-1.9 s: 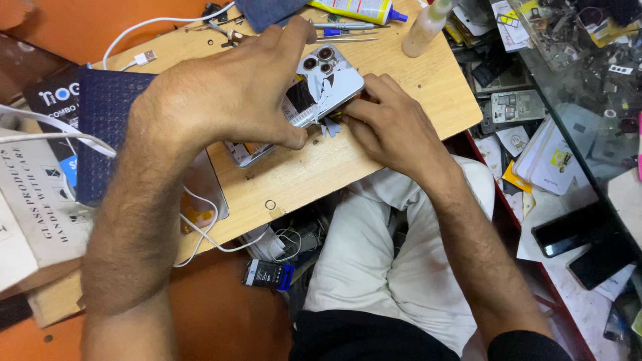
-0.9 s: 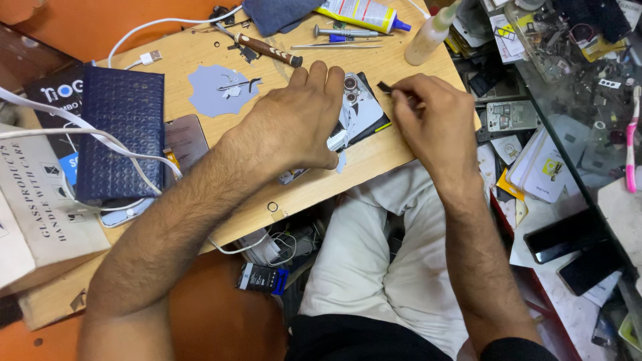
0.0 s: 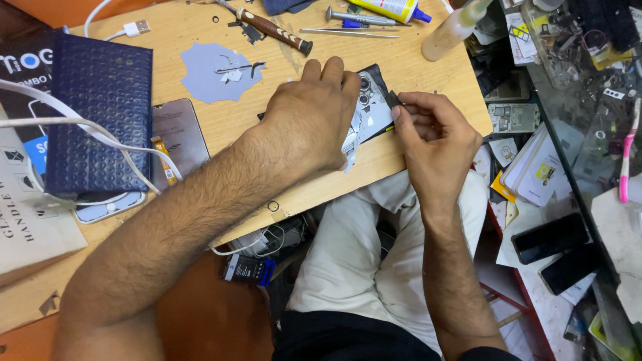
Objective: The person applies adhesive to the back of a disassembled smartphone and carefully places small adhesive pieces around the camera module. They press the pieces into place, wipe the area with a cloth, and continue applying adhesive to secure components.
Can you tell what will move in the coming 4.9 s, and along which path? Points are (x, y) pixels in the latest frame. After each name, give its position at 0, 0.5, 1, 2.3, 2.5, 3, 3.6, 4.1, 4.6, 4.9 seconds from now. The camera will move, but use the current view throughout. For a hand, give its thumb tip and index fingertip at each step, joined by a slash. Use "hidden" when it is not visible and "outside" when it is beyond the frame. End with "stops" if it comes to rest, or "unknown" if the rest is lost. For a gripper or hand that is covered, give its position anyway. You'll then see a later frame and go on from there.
small metal razor blade: (393, 100) (386, 100) (390, 101) (399, 121) (403, 123) (400, 120) (406, 123) (406, 123) (401, 129) (398, 133)
broad pale blue back-glass shard: (378, 117) (378, 117) (378, 117) (378, 117) (378, 117) (378, 117) (378, 117) (385, 128) stops
left hand: (336, 165)/(338, 89) (334, 163)/(336, 93) (335, 168)/(339, 93) (334, 166)/(339, 77) (335, 164)/(342, 77) (333, 164)/(341, 78) (339, 168)/(351, 74) (380, 154)/(381, 102) (375, 144)/(379, 87) (374, 142)/(383, 110)
right hand: (397, 109)/(405, 94) (392, 108)/(396, 99) (394, 104)/(396, 94) (408, 125)/(398, 110) (414, 126)/(400, 111) (408, 120)/(400, 107) (497, 260)/(498, 257) (509, 198)/(510, 196) (404, 125)/(400, 112) (401, 130)/(398, 121)

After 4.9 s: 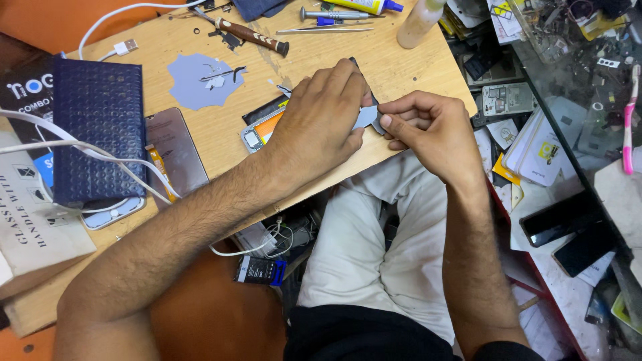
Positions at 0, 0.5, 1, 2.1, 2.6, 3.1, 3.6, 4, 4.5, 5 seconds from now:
silver smartphone with broken back: (309, 118) (309, 118) (315, 138) (314, 126) stops
small metal razor blade: (380, 123) (374, 128) (375, 126) (396, 86) (399, 87) (397, 84) (394, 83) (402, 86) stops
squeeze bottle with green nozzle: (420, 21) (420, 21) (420, 21) (420, 21) (420, 21) (420, 21) (420, 21) (420, 21) (435, 31) (418, 149)
broad pale blue back-glass shard: (365, 117) (367, 116) (369, 70) hidden (187, 80) stops
left hand: (357, 134)/(361, 102) (367, 121)/(357, 106) (368, 81)/(355, 74) (302, 94)/(286, 50) (333, 122)/(323, 83) (337, 126)/(319, 81) (334, 124)/(325, 90) (333, 119)/(325, 85) (330, 124)/(321, 95) (327, 122)/(318, 91)
right hand: (384, 120)/(381, 112) (377, 123)/(378, 117) (380, 125)/(381, 118) (407, 84)/(408, 77) (405, 82)/(407, 77) (402, 83)/(405, 77) (398, 82)/(402, 75) (421, 67)/(428, 55) (406, 38)/(435, 5) (405, 159)/(427, 139)

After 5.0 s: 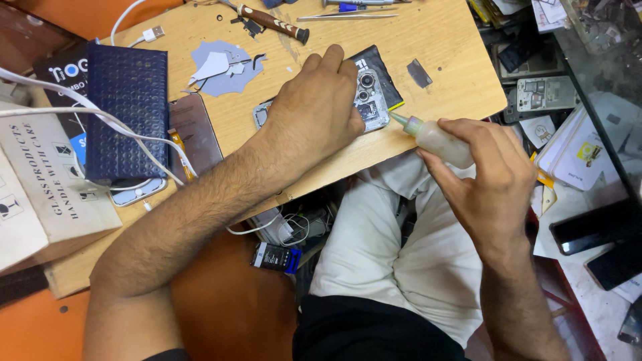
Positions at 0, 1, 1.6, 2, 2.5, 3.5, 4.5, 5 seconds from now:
squeeze bottle with green nozzle: (439, 141) (425, 134) (424, 131) (426, 136) (420, 141) (460, 25) (453, 35) (449, 41)
narrow pale blue back-glass strip: hidden hidden hidden hidden hidden (353, 97) (343, 96) (343, 88)
left hand: (346, 112)/(339, 81) (345, 110)/(341, 79) (349, 111)/(346, 76) (352, 114)/(343, 61) (346, 108)/(344, 73) (335, 100)/(342, 68) (326, 98)/(338, 72) (335, 92)/(338, 70)
right hand: (425, 152)/(448, 131) (416, 141)/(418, 120) (416, 135)/(414, 121) (418, 140)/(418, 126) (415, 151)/(424, 133) (438, 34)/(480, 4) (430, 48)/(467, 24) (415, 87)/(452, 61)

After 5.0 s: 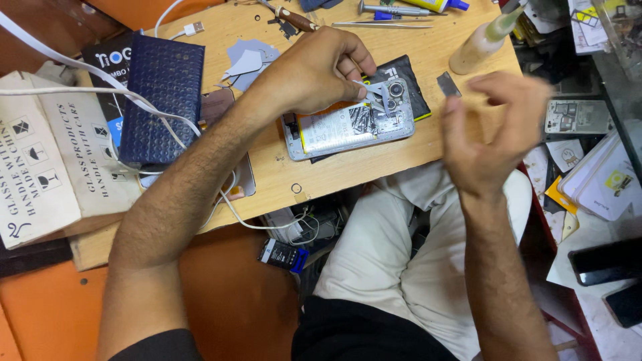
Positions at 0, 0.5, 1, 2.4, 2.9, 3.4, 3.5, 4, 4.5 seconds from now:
silver smartphone with broken back: (349, 119) (352, 123) (343, 127) (354, 121) (352, 126) (356, 125) (357, 124) (275, 64) (206, 42)
black LCD combo pouch: (360, 108) (360, 108) (360, 108) (360, 108) (360, 108) (360, 108) (360, 108) (360, 108) (315, 174)
narrow pale blue back-glass strip: (369, 90) (392, 73) (362, 44) hidden hidden hidden hidden hidden hidden
left hand: (362, 93)/(367, 72) (373, 81)/(372, 57) (345, 57)/(347, 25) (277, 58)/(276, 34) (352, 96)/(344, 81) (342, 86)/(335, 75) (341, 102)/(331, 66) (293, 100)/(290, 45) (284, 172)/(263, 130)
right hand: (442, 93)/(480, 70) (371, 154)/(420, 65) (369, 151)/(416, 72) (372, 143)/(396, 77) (371, 139)/(392, 76) (367, 151)/(391, 75) (368, 147)/(394, 76) (278, 69)/outside (244, 80)/outside

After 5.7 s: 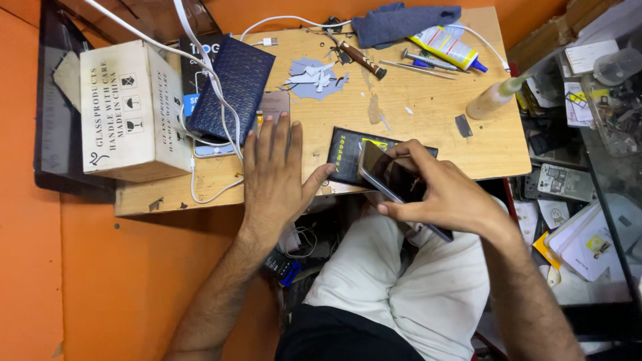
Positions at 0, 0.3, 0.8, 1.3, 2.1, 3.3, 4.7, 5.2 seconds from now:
silver smartphone with broken back: (403, 191) (458, 171) (447, 189) (449, 179) (420, 170) (408, 152) stops
black LCD combo pouch: (381, 162) (392, 156) (402, 144) stops
squeeze bottle with green nozzle: (494, 98) (494, 98) (494, 98) (494, 98) (494, 98) (494, 98) (520, 118) (519, 118)
left hand: (335, 171)/(302, 125) (370, 192)/(353, 145) (359, 140)/(347, 88) (402, 152)/(406, 108) (418, 223)/(395, 142) (376, 173)/(411, 119) (389, 172)/(401, 113) (390, 172)/(402, 113)
right hand: (383, 212)/(394, 158) (444, 179)/(431, 130) (449, 184)/(432, 144) (461, 171)/(428, 142) (467, 168)/(430, 143) (568, 160)/(614, 159) (525, 127)/(523, 109) (519, 127)/(521, 106)

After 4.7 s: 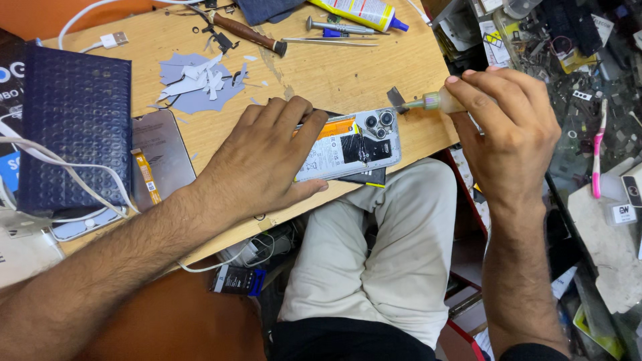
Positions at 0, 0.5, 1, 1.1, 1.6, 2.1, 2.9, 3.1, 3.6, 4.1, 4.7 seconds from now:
small metal razor blade: (396, 98) (396, 98) (396, 98) (396, 98) (391, 103) (370, 107) (356, 115) (357, 117) (364, 120) (393, 103) hidden
squeeze bottle with green nozzle: (453, 99) (452, 100) (420, 45) (421, 47) (415, 49) stops
right hand: (457, 104)/(454, 86) (451, 105)/(451, 84) (406, 56)/(436, 26) (404, 59)/(437, 28) (398, 112)/(412, 102) (382, 110)/(378, 94) (366, 114)/(358, 106) (369, 116)/(361, 108) (371, 127)/(369, 114) (399, 103)/(402, 93) (212, 57)/(217, 45)

